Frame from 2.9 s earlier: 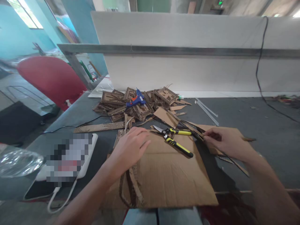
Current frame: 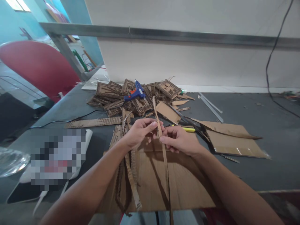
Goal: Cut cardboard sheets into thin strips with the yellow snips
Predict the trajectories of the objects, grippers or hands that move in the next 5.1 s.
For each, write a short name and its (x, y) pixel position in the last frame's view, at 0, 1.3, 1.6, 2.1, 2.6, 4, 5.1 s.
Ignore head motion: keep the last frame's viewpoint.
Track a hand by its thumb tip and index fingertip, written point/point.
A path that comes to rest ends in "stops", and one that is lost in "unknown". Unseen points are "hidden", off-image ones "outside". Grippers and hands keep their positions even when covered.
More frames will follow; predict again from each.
thin corrugated cardboard strip: (165, 156) (154, 168) (155, 168) (152, 169) (152, 169) (152, 173) (154, 173)
left hand: (160, 123)/(164, 124) (167, 141)/(164, 147) (165, 132)/(162, 139) (166, 133)/(162, 140) (167, 136)/(162, 136) (164, 141)/(168, 147) (167, 143)/(167, 146)
right hand: (158, 139)/(166, 144) (167, 120)/(165, 121) (162, 127)/(164, 133) (165, 127)/(161, 128) (162, 130)/(163, 130) (168, 133)/(166, 133) (167, 132)/(169, 133)

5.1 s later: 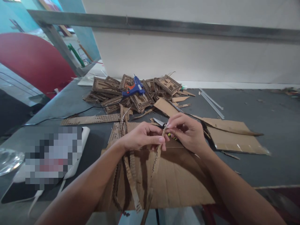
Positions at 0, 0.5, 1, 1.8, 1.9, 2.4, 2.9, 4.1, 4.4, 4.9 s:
thin corrugated cardboard strip: (154, 172) (155, 171) (155, 170) (181, 169) (180, 169) (184, 169) (189, 169) (182, 169) (182, 168) (186, 166)
left hand: (167, 141)/(167, 144) (167, 139)/(165, 146) (168, 137)/(163, 140) (163, 136)/(159, 133) (163, 136)/(158, 133) (160, 135)/(156, 133) (161, 133)/(153, 130) (162, 134)/(156, 132) (161, 134)/(156, 132) (158, 128)/(152, 126)
right hand: (167, 129)/(170, 130) (171, 128)/(170, 132) (170, 129)/(168, 134) (168, 134)/(167, 139) (168, 134)/(167, 139) (167, 135)/(168, 139) (168, 135)/(171, 137) (166, 133)/(164, 136) (166, 133)/(165, 137) (168, 132)/(169, 134)

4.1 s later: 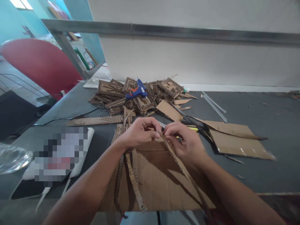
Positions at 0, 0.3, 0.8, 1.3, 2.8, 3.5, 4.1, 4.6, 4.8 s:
thin corrugated cardboard strip: (185, 171) (184, 170) (189, 169) (190, 161) (169, 167) (142, 160) (167, 164) (170, 162) (167, 158)
left hand: (164, 136)/(158, 134) (164, 136)/(158, 134) (161, 130)/(155, 128) (155, 119)/(149, 119) (157, 129)/(155, 128) (137, 106)/(139, 108) (158, 124)/(157, 127) (158, 122)/(156, 126) (152, 115)/(152, 122)
right hand: (168, 135)/(167, 138) (169, 135)/(167, 139) (171, 134)/(171, 136) (172, 131)/(172, 132) (167, 132)/(167, 131) (169, 134)/(168, 137) (171, 131)/(171, 131) (166, 136)/(165, 138) (167, 139)/(162, 144)

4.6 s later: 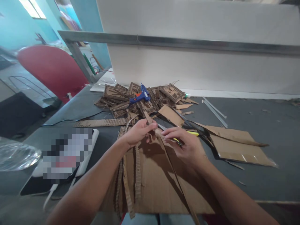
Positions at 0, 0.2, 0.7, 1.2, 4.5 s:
thin corrugated cardboard strip: (171, 164) (168, 160) (170, 156) (169, 151) (167, 155)
left hand: (160, 125)/(158, 129) (154, 118)/(154, 125) (154, 119)/(153, 122) (151, 117)/(150, 120) (147, 104)/(156, 108)
right hand: (168, 139)/(166, 140) (169, 141)/(163, 146) (176, 153)/(165, 155) (182, 164)/(170, 165) (222, 201)/(210, 186)

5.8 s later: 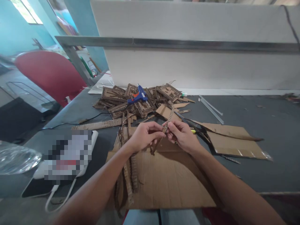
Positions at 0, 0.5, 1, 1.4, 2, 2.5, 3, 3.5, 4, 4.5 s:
thin corrugated cardboard strip: (170, 119) (171, 118) (170, 122) (171, 122) (170, 121) (172, 122) (171, 124) (175, 123) stops
left hand: (167, 134)/(163, 134) (165, 134)/(165, 128) (165, 133)/(165, 132) (163, 130)/(162, 132) (158, 128)/(161, 132) (159, 130)/(162, 136) (159, 131)/(162, 135) (154, 133)/(162, 136) (162, 139)/(166, 136) (164, 139)/(165, 136)
right hand: (169, 123)/(163, 128) (169, 124)/(168, 131) (167, 126)/(167, 132) (165, 130)/(166, 134) (168, 124)/(166, 125) (174, 119)/(171, 120) (163, 126)/(166, 134) (173, 119)/(171, 125) (170, 123)/(169, 132) (171, 122)/(170, 130)

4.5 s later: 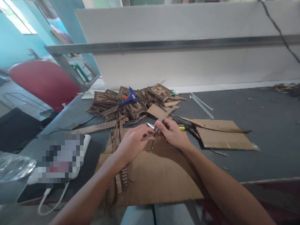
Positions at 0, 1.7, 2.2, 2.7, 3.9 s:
thin corrugated cardboard strip: (160, 122) (163, 123) (161, 124) (159, 129) hidden
narrow peeled cardboard strip: (118, 176) (118, 176) (118, 176) (118, 176) (118, 160)
right hand: (156, 121)/(158, 129) (162, 117)/(162, 123) (155, 127)/(158, 133) (153, 136)/(156, 141) (189, 121)/(188, 118)

